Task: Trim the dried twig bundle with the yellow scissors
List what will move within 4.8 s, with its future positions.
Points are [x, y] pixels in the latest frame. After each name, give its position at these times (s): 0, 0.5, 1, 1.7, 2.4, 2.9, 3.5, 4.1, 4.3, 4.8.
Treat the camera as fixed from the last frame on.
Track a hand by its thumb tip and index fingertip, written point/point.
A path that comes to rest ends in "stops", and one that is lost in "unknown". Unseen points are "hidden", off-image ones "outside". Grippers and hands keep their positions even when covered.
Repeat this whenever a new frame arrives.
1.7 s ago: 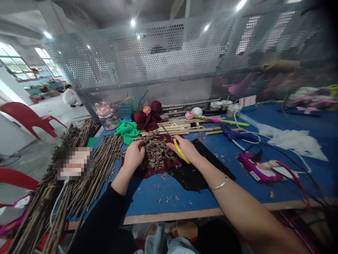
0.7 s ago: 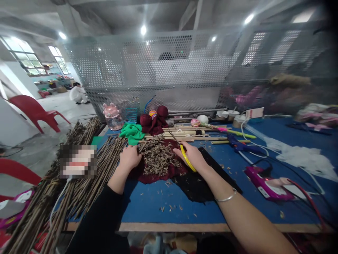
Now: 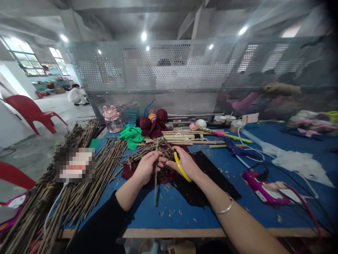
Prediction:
yellow-handled scissors: [176, 158] [174, 165] stops
dried twig: [156, 171] [173, 182] [173, 184] [173, 184] [173, 181] [173, 184] stops
left hand: [160, 152]/[162, 154] [171, 163]/[173, 162] [171, 164]/[174, 163] [172, 165]/[173, 166] [170, 164]/[171, 166] [172, 165]/[170, 169] [171, 165]/[168, 172] [169, 163]/[164, 169] [172, 164]/[167, 169] [172, 163]/[171, 166]
right hand: [167, 162]/[171, 149] [165, 168]/[167, 153] [164, 167]/[166, 154] [163, 166]/[166, 157] [161, 165]/[164, 160] [162, 168]/[167, 159] [162, 169]/[165, 159] [162, 172]/[166, 158] [163, 170]/[167, 161] [163, 170]/[166, 157]

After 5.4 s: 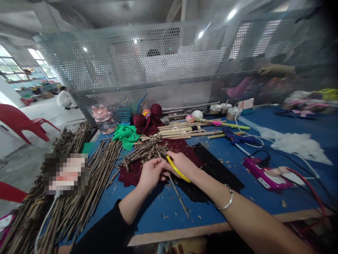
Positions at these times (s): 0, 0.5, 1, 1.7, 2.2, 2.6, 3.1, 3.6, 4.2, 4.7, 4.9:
right hand: [161, 166]/[166, 161] [161, 171]/[164, 154] [162, 168]/[166, 159] [162, 167]/[167, 157] [160, 171]/[163, 156] [161, 169]/[166, 161] [162, 170]/[166, 156] [160, 171]/[166, 159] [162, 168]/[168, 160] [161, 173]/[165, 156] [161, 171]/[167, 160]

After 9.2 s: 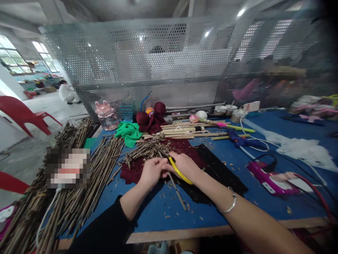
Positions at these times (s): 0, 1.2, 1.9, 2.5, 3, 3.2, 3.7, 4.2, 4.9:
left hand: [169, 158]/[165, 167] [169, 159]/[171, 164] [170, 159]/[168, 166] [169, 159]/[167, 166] [168, 159]/[165, 167] [168, 158]/[165, 166] [167, 157]/[168, 160] [166, 157]/[169, 164] [166, 157]/[168, 159]
right hand: [162, 167]/[168, 159] [164, 171]/[167, 153] [163, 168]/[168, 160] [163, 173]/[165, 153] [163, 170]/[168, 159] [162, 168]/[169, 161] [164, 169]/[169, 156] [161, 171]/[165, 153] [162, 165]/[170, 159]

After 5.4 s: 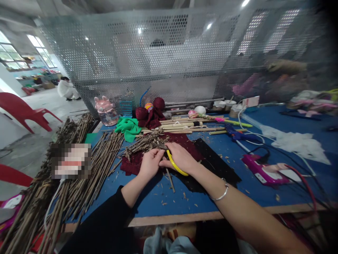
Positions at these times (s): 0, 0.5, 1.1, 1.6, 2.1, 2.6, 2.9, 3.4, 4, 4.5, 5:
yellow-handled scissors: [170, 157] [170, 158] [179, 148] [187, 136] [176, 148] [182, 141] [184, 139] [180, 143] [178, 143] stops
dried twig: [167, 169] [168, 170] [157, 170] [170, 158] [163, 164] [172, 154] [177, 151] [130, 146] hidden hidden hidden
left hand: [165, 150]/[166, 157] [164, 151]/[164, 159] [157, 146]/[158, 154] [173, 151]/[167, 155] [161, 169]/[161, 168] [169, 158]/[169, 158] [177, 153]/[174, 152] [128, 145]/[130, 150] [146, 164]/[146, 160] [155, 151]/[157, 145] [132, 155]/[126, 155]
right hand: [160, 165]/[165, 146] [160, 163]/[166, 154] [169, 152]/[170, 144] [182, 137]/[184, 137] [175, 150]/[181, 147] [177, 144]/[185, 142] [177, 141]/[187, 141] [176, 145]/[185, 143] stops

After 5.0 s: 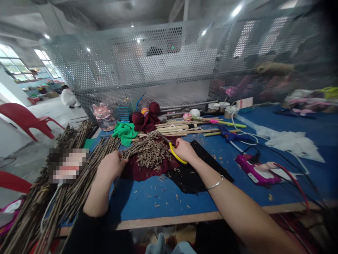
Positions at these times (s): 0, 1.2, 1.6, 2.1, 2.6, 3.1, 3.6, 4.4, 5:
yellow-handled scissors: [171, 147] [190, 136] [180, 140] [176, 143] [177, 142] [170, 157] [168, 160] [173, 148] [175, 149]
dried twig: hidden hidden hidden [154, 157] [134, 148] [135, 155] [136, 156] hidden hidden
left hand: [127, 158]/[122, 158] [166, 143]/[167, 143] [138, 152]/[136, 157] [155, 163]/[154, 161] [145, 149]/[144, 150] [147, 148]/[146, 150] [149, 148]/[148, 150] [133, 163]/[129, 161] [139, 172]/[137, 173]
right hand: [170, 150]/[177, 147] [183, 137]/[182, 135] [177, 144]/[175, 139] [175, 146]/[174, 141] [170, 144]/[173, 143] [159, 163]/[164, 153] [157, 163]/[167, 164] [164, 149]/[173, 153] [164, 150]/[172, 151]

